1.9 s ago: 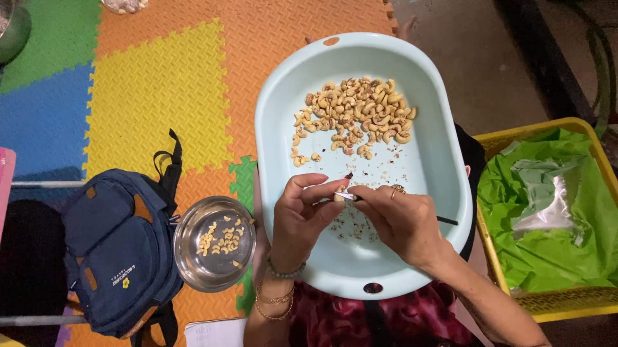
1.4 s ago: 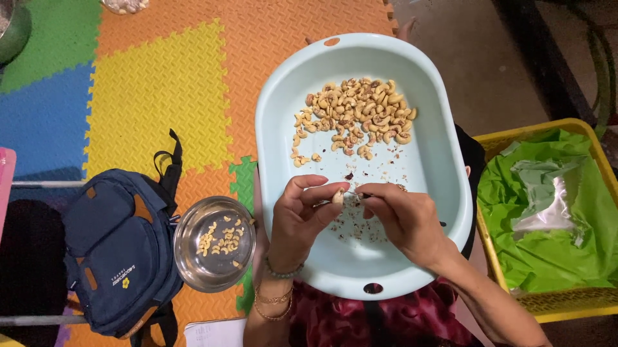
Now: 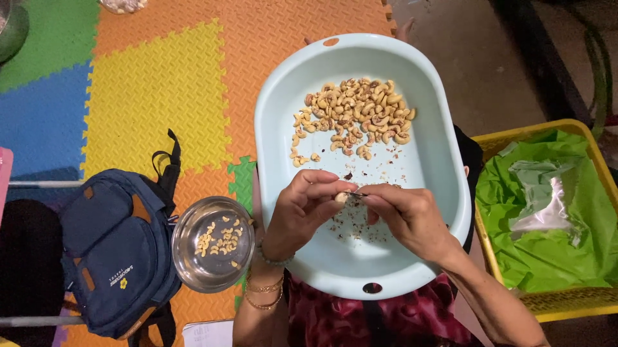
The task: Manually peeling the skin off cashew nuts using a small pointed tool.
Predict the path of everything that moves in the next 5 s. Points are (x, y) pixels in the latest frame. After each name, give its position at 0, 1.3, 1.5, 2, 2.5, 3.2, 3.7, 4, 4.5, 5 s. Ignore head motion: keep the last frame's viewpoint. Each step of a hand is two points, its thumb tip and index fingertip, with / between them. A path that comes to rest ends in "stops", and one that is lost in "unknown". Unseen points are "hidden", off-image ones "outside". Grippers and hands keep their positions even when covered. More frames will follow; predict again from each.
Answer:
right hand: (369, 198)/(350, 194) (367, 198)/(360, 191) (367, 198)/(360, 189) (372, 193)/(367, 184) (364, 199)/(358, 193) (369, 198)/(363, 190) (367, 202)/(360, 196) stops

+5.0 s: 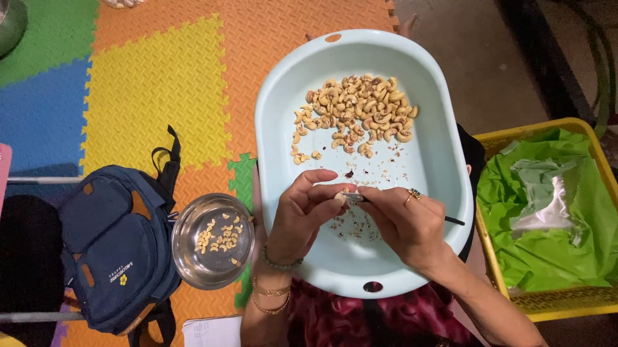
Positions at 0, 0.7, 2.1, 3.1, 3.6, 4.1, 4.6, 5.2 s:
small pointed knife with black handle: (359, 198) (358, 199) (375, 186) (364, 197) (362, 194) (360, 198) (387, 188) (415, 176)
left hand: (336, 206)/(334, 176) (344, 211)/(331, 176) (355, 207)/(336, 179) (353, 207)/(347, 177) (348, 208)/(344, 176) (345, 209)/(342, 178) (258, 191)/(252, 179) (223, 190)/(219, 190)
right hand: (366, 201)/(362, 196) (367, 198)/(362, 194) (376, 189)/(371, 183) (375, 194)/(359, 189) (373, 198)/(353, 196) (371, 197)/(352, 199) (394, 186)/(375, 194) (420, 176)/(400, 176)

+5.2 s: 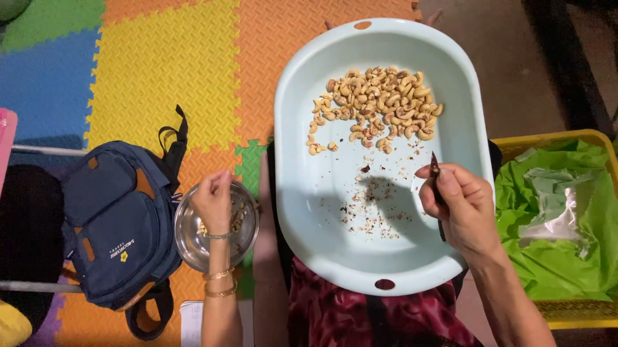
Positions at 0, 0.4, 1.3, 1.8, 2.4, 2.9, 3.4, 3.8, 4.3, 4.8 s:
small pointed knife with black handle: (436, 172) (427, 173) (417, 167) (413, 164) (411, 173) (401, 180) (394, 180) (392, 179) (387, 180) (383, 179)
cashew nut: (332, 147) (337, 156) (345, 171) (365, 162) (403, 179) (394, 173) (395, 165) (392, 164) (386, 167) (374, 167)
left hand: (232, 173)/(228, 172) (330, 143)/(339, 138) (335, 177)/(341, 158) (357, 171)/(358, 161) (384, 187)/(387, 176) (382, 186)/(380, 173) (376, 178)/(373, 165) (372, 178)/(370, 166) (369, 181)/(365, 169) (362, 179)/(357, 169)
right hand: (442, 172)/(420, 170) (439, 173)/(417, 174) (424, 170)/(404, 174) (413, 174)/(400, 172) (403, 188)/(398, 179) (411, 184)/(402, 169) (402, 187)/(393, 174) (402, 187)/(391, 174) (394, 187)/(386, 175) (392, 184)/(380, 175)

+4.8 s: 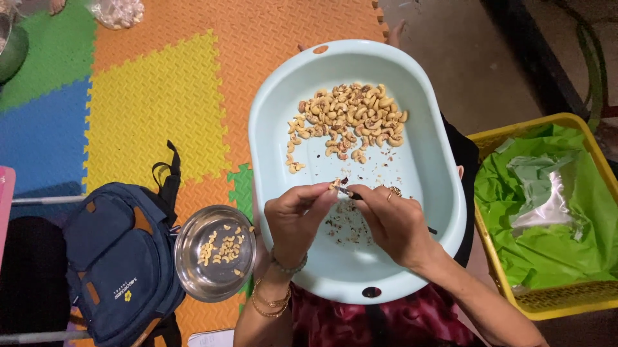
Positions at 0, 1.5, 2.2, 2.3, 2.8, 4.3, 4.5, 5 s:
small pointed knife with black handle: (351, 195) (350, 189) (348, 196) (349, 196) (351, 197) (369, 187) (369, 189) (362, 193)
cashew nut: (334, 186) (337, 192) (333, 190) (332, 192) (331, 190) (353, 197) (351, 202) (343, 193)
left hand: (333, 196)/(327, 187) (335, 204)/(333, 195) (327, 199)/(328, 191) (330, 203)/(330, 195) (328, 199)/(327, 190) (348, 210)/(347, 198) (351, 213)/(349, 194) (344, 206)/(342, 190)

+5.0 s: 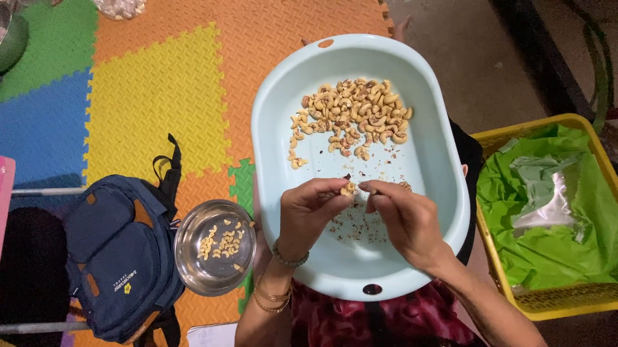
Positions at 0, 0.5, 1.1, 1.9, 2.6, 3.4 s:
small pointed knife with black handle: (367, 190) (361, 195) (355, 194) (355, 196) (355, 197) (360, 187)
left hand: (348, 203)/(347, 187) (339, 198)/(341, 184) (336, 194)/(336, 181) (333, 196)/(335, 186) (327, 192)/(334, 187) (339, 201)/(344, 194)
right hand: (374, 194)/(363, 189) (368, 200)/(356, 191) (366, 199)/(355, 194) (364, 199)/(352, 193) (362, 201)/(348, 193) (367, 190)/(353, 187)

